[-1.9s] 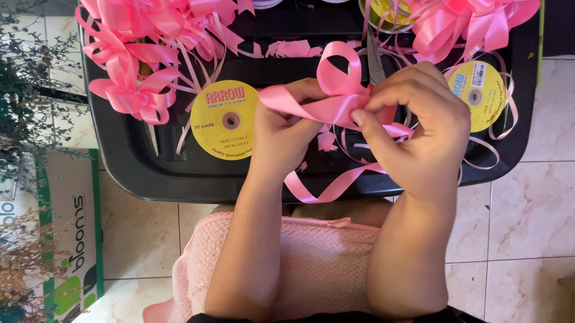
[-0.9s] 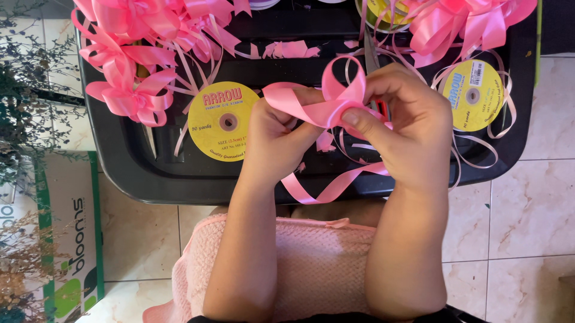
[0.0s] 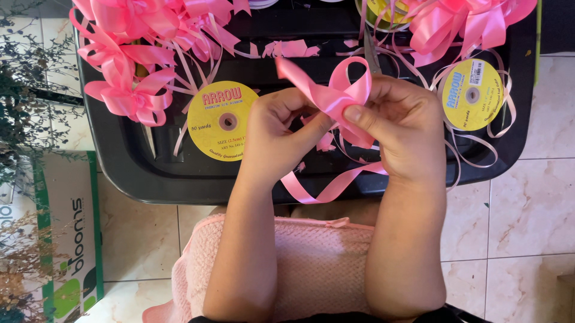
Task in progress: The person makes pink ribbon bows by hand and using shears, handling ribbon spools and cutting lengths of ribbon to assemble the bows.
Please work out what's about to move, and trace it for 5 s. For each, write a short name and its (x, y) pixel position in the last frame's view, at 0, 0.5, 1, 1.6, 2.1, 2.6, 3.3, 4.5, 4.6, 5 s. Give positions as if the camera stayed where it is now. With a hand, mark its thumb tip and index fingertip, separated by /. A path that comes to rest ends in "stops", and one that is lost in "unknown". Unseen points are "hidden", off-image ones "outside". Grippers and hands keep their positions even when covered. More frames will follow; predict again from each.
pink satin ribbon bow: (338, 100) (334, 94) (333, 106) (414, 130) (371, 122) (349, 92) (337, 92) (339, 103) (336, 103) (332, 111)
left hand: (333, 112)/(338, 111) (338, 104)/(334, 108) (308, 95)/(312, 93) (243, 83)/(260, 64) (335, 104)/(349, 97) (321, 91)/(332, 106) (349, 100)/(333, 111) (338, 113)/(327, 94) (335, 113)/(328, 95) (303, 115)/(284, 132)
right hand: (343, 109)/(348, 100) (342, 110)/(348, 96) (331, 130)/(331, 113) (436, 146)/(429, 124) (385, 132)/(376, 117) (353, 100)/(361, 89) (342, 101)/(349, 97) (351, 108)/(388, 72) (347, 110)/(380, 74) (382, 109)/(377, 82)

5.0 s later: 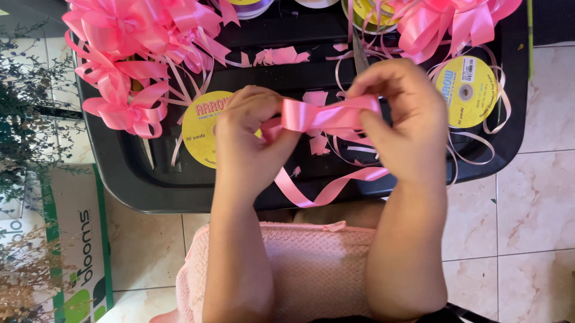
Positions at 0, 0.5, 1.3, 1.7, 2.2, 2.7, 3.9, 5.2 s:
pink satin ribbon bow: (319, 117) (304, 84) (312, 94) (314, 127) (320, 133) (325, 141) (330, 121) (315, 107)
left hand: (290, 121)/(271, 139) (282, 96)/(280, 84) (307, 109)/(303, 109) (302, 129)/(283, 148) (315, 127)/(302, 153) (306, 147)/(294, 157) (286, 110)/(298, 90) (313, 111)/(305, 122)
right hand: (369, 112)/(361, 86) (337, 125)/(348, 101) (313, 103)/(341, 102) (360, 110)/(335, 94) (324, 143)/(328, 132) (322, 156)/(327, 141) (345, 126)/(339, 112) (318, 114)/(321, 99)

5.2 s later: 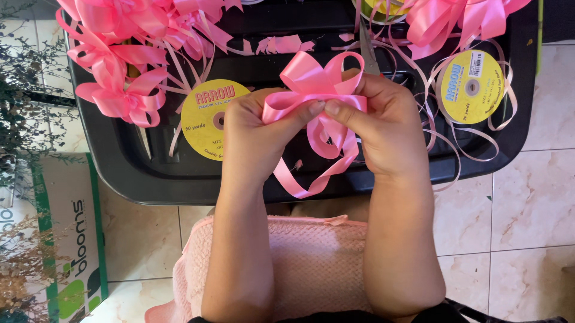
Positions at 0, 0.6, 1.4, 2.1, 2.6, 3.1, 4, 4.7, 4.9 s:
pink satin ribbon bow: (322, 99) (326, 98) (326, 129) (329, 140) (271, 115) (249, 113) (163, 227) (103, 271) (104, 262)
red and grey scissors: (369, 65) (369, 65) (369, 65) (369, 65) (371, 75) (395, 92) (340, 92) (341, 87) (352, 88)
left hand: (320, 103)/(311, 114) (326, 100)/(311, 124) (317, 129)/(313, 125) (320, 146)/(309, 145) (262, 113)/(241, 123) (233, 117)/(222, 115) (102, 220)/(151, 196) (62, 213)/(113, 248) (60, 211)/(112, 242)
right hand: (325, 106)/(327, 91) (334, 104)/(344, 83) (335, 133)/(335, 79) (351, 114)/(355, 92) (366, 106)/(386, 79) (449, 171)/(357, 119) (380, 120)/(318, 121) (360, 101)/(329, 117) (340, 96)/(338, 108)

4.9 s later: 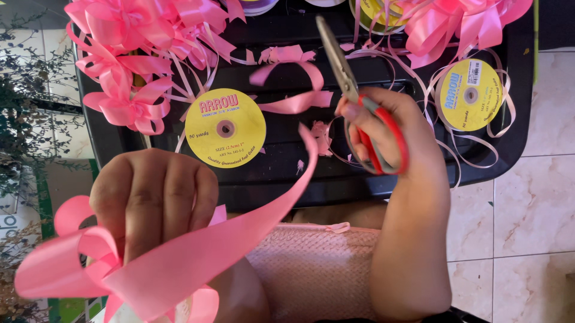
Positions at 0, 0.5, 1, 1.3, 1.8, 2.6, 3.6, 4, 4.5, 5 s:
pink satin ribbon bow: (112, 269) (305, 170) (321, 175) (317, 174) (314, 163) (299, 149) (293, 87) (313, 102) (284, 90) (309, 104)
red and grey scissors: (354, 99) (343, 91) stops
left hand: (72, 219)/(120, 249) (299, 172)/(288, 180) (316, 176)/(311, 181) (320, 174)/(310, 182) (294, 168)/(296, 169) (296, 151)/(277, 158) (279, 91)/(283, 92) (303, 103)/(299, 112) (275, 91)/(273, 100) (308, 103)/(294, 123)
right hand: (342, 105)/(340, 116) (352, 98)/(337, 91) (365, 157)/(358, 167) (351, 158)/(339, 157) (337, 150)/(349, 152) (343, 133)/(315, 146) (339, 165)/(332, 140) (315, 123)/(331, 131) (294, 224)/(290, 193) (321, 116)/(322, 115)

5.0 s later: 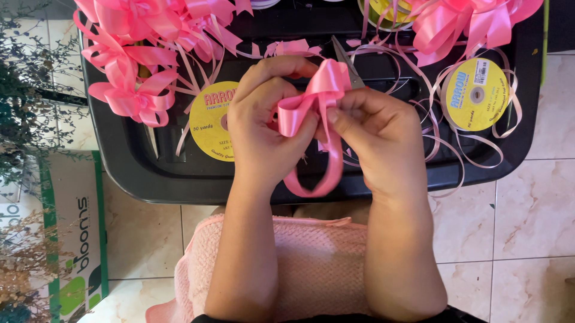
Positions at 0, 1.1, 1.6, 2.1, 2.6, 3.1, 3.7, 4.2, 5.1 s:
pink satin ribbon bow: (316, 99) (310, 112) (316, 102) (293, 90) (320, 87) (311, 88) (318, 94) (345, 108) (342, 115)
left hand: (315, 98)/(301, 118) (311, 121)/(300, 124) (317, 109)/(313, 108) (294, 94)/(291, 74) (314, 98)/(305, 94) (306, 92)/(303, 87) (318, 94)/(317, 95) (341, 112)/(343, 113) (337, 111)/(325, 121)
right hand: (327, 112)/(329, 111) (335, 144)/(324, 112) (332, 144)/(327, 106) (322, 125)/(298, 100) (336, 138)/(300, 115) (337, 135)/(337, 92) (356, 133)/(321, 109) (366, 106)/(366, 113) (379, 101)/(383, 67)

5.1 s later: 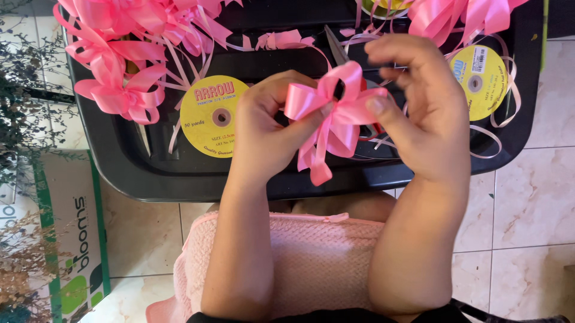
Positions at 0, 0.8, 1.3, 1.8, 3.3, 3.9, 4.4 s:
pink satin ribbon bow: (334, 108) (302, 81) (283, 65) (297, 70) (305, 80) stops
left hand: (329, 103)/(318, 114) (299, 81)/(285, 104) (275, 67)/(277, 70) (293, 74)/(288, 69) (305, 78)/(297, 92) (304, 75)/(301, 81) (302, 78)/(299, 77)
right hand: (372, 92)/(375, 56) (358, 90)/(376, 73) (289, 113)/(284, 107) (309, 159)/(291, 124) (329, 92)/(317, 98) (322, 94)/(311, 92) (312, 95)/(312, 100)

